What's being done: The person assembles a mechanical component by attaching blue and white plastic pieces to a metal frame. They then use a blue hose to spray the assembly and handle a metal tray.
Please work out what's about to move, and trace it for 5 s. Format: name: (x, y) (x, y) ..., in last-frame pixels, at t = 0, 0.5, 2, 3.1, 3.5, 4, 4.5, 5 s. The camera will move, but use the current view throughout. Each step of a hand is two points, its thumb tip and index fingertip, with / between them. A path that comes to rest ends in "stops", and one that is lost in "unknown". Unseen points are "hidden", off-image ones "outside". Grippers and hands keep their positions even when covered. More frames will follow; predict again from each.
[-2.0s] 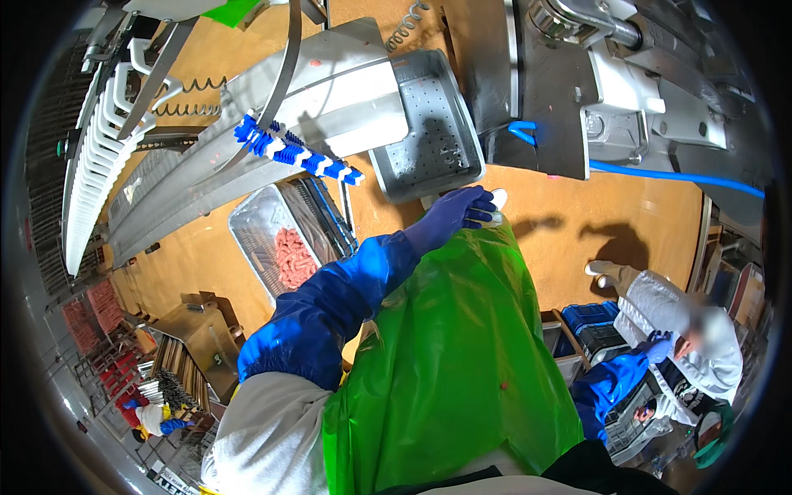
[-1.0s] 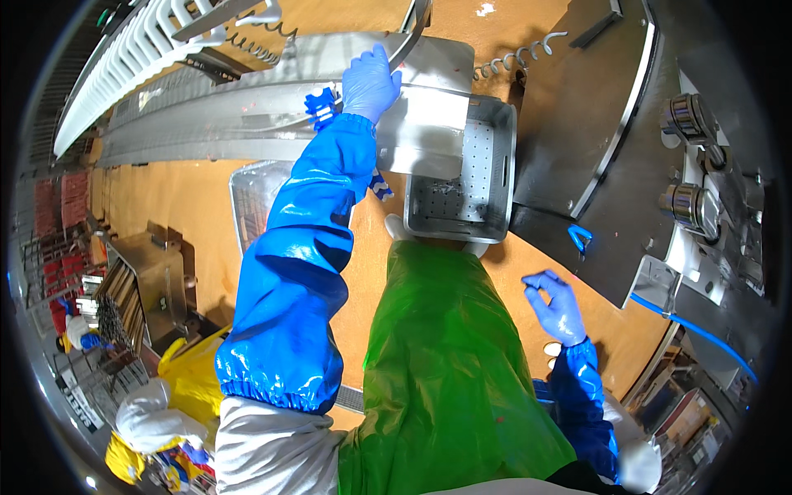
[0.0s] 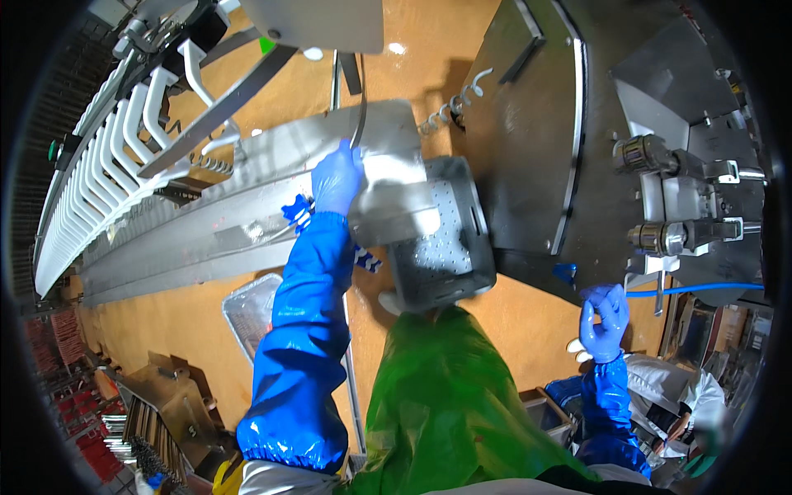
blue and white plastic chain loop: (301, 214) (301, 214) (242, 335) (675, 344) (726, 279) (705, 143) (674, 151) (668, 165)
left hand: (357, 151)/(347, 144) (363, 146)/(346, 129) (196, 322)/(206, 310) (476, 240)/(486, 222) (537, 231)/(540, 216) (614, 77)/(606, 77) (567, 51)/(582, 73) (552, 130)/(555, 120)
right hand: (590, 302)/(588, 297) (589, 301)/(583, 296) (434, 337)/(431, 332) unknown

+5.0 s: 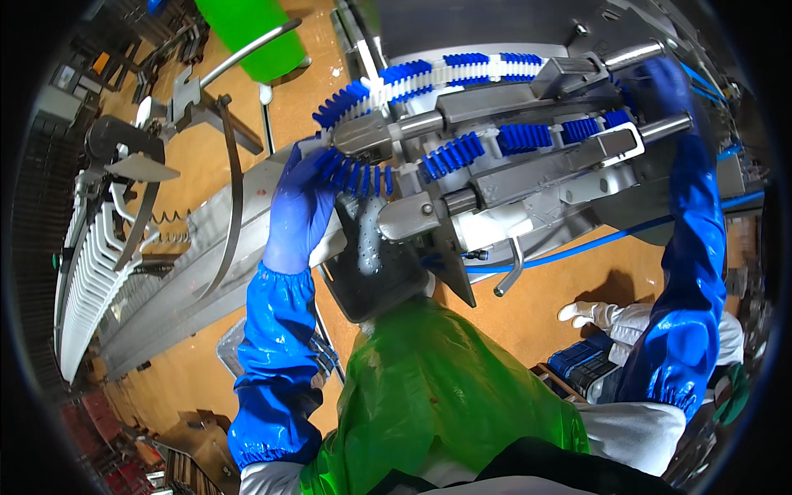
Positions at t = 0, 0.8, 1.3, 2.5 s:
blue and white plastic chain loop: (483, 109) (456, 118) stops
left hand: (310, 157)/(316, 145) (273, 150)/(324, 140) (292, 142)/(301, 120) (292, 140)/(311, 134)
right hand: (645, 59)/(635, 52) (637, 35)/(627, 42) (627, 49)/(619, 40) (627, 50)/(621, 33)

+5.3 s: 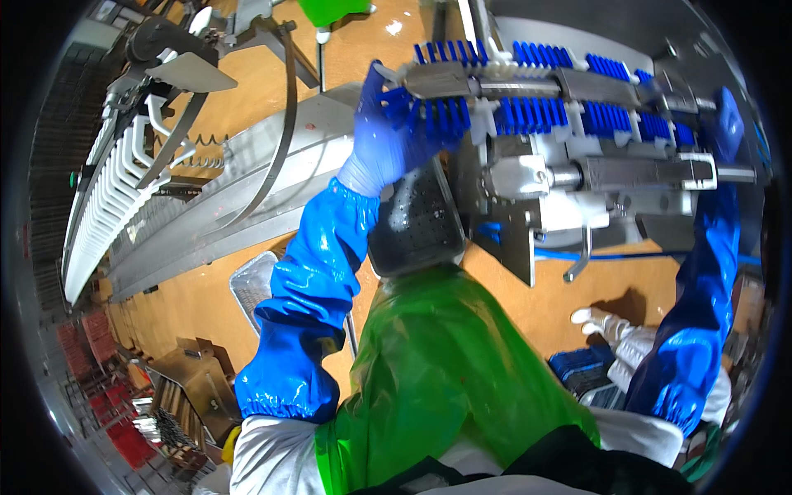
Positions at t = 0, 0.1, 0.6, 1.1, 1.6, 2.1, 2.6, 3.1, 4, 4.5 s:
left hand: (383, 66)/(438, 69) (362, 72)/(436, 76) (389, 71)/(447, 74) (379, 76)/(433, 78) (370, 67)/(433, 67) (353, 75)/(422, 72) (361, 72)/(402, 95) (387, 71)/(441, 73) (423, 176)/(404, 141) (421, 64)/(429, 52)

